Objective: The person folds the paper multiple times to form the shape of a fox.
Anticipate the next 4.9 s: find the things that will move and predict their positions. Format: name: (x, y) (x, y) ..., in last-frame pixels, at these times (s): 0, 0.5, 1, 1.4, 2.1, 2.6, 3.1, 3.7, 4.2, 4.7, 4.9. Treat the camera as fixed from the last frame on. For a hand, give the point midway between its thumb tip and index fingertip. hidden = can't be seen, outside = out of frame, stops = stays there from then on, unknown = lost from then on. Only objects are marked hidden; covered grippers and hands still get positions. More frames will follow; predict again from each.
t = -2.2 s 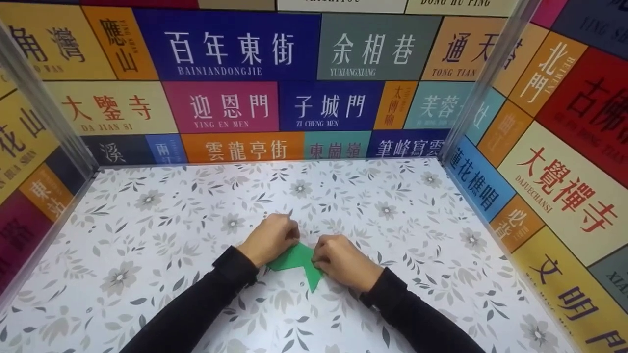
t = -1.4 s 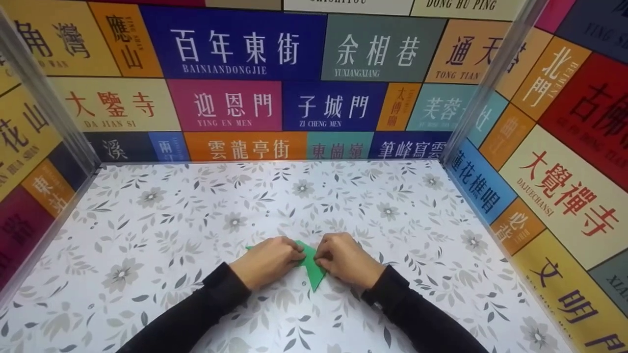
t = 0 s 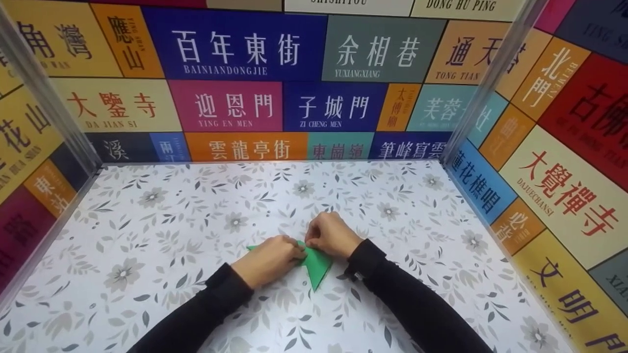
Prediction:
green origami paper: (310, 261) (310, 260) (310, 259) (310, 259) (310, 260) (310, 258) (309, 259) (308, 259) (296, 256) stops
left hand: (309, 256) (309, 255) (309, 255) (309, 254) (308, 255) (308, 254) (309, 253) (309, 254) (280, 242) (272, 243) (271, 242)
right hand: (314, 239) (322, 244) (330, 248) (336, 250) (338, 251) (326, 250) (323, 253) stops

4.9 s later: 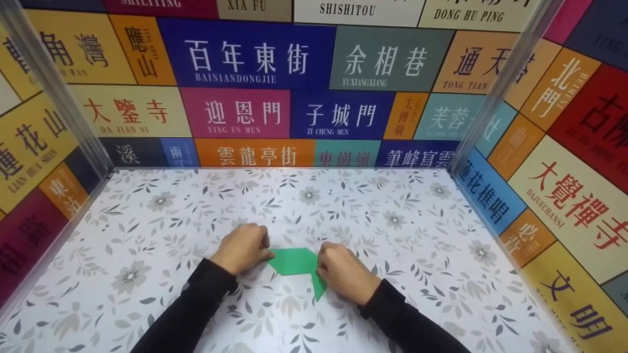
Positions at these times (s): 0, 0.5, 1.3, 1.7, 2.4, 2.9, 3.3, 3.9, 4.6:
green origami paper: (297, 262) (297, 263) (298, 263) (298, 262) (301, 263) (305, 265) (308, 266) (310, 267) (310, 273)
left hand: (277, 248) (273, 250) (276, 247) (279, 243) (286, 251) (298, 261) (303, 270) (309, 275) (311, 281)

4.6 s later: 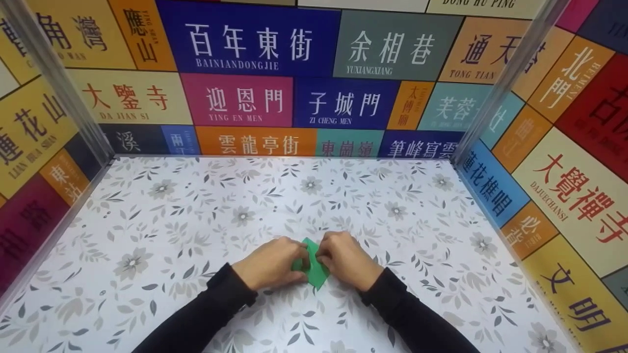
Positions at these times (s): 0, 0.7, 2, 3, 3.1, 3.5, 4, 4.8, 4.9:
left hand: (312, 270) (312, 269) (313, 270) (308, 235) (309, 233) (310, 231) (309, 231) (303, 238) (301, 239)

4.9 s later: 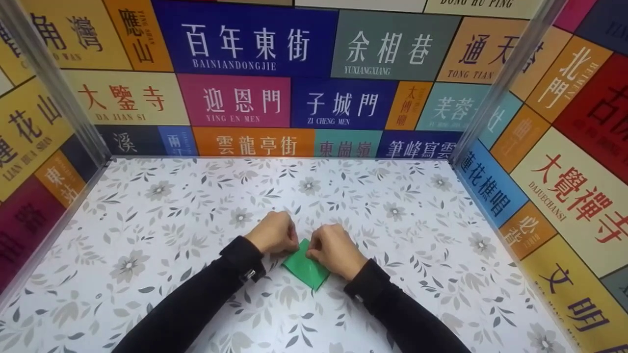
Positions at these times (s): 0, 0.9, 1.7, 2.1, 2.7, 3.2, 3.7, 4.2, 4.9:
green origami paper: (306, 264) (306, 264) (307, 264) (307, 263) (309, 264) (310, 264) (311, 262) (310, 258) (291, 229)
left hand: (299, 240) (291, 252) (286, 257) (286, 257) (304, 251) (306, 251) (305, 254) (301, 247) (288, 218)
right hand: (315, 247) (314, 249) (315, 248) (315, 248) (315, 248) (320, 243) (321, 241) (324, 234) (331, 222)

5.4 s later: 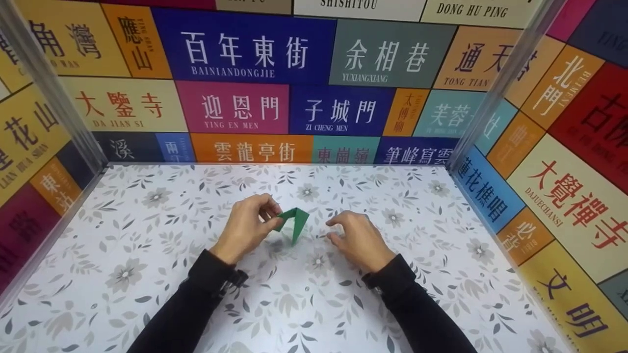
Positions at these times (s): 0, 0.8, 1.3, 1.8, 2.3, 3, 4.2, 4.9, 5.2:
green origami paper: (293, 221) (300, 223) (302, 239) (307, 249) (306, 252) (311, 251) (305, 245) stops
left hand: (287, 213) (293, 220) (297, 240) (299, 254) (298, 253) (308, 259) stops
right hand: (334, 224) (339, 220) (340, 219) (339, 220) (338, 222) (334, 226) (318, 254) (329, 244) (335, 237)

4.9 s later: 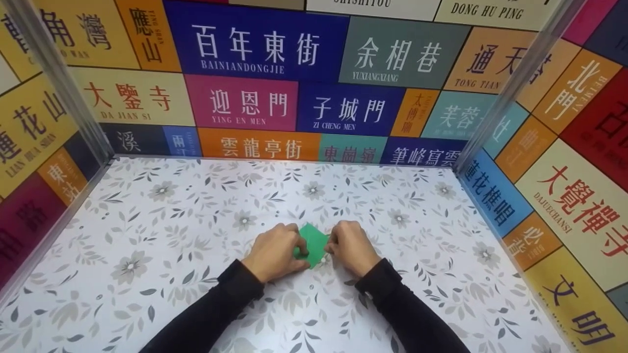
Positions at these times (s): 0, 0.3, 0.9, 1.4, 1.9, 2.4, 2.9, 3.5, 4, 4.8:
left hand: (314, 256) (314, 256) (314, 256) (315, 256) (315, 255) (314, 252) (309, 250) (294, 242) (288, 238) (279, 222)
right hand: (335, 243) (341, 236) (341, 233) (334, 241) (324, 249) stops

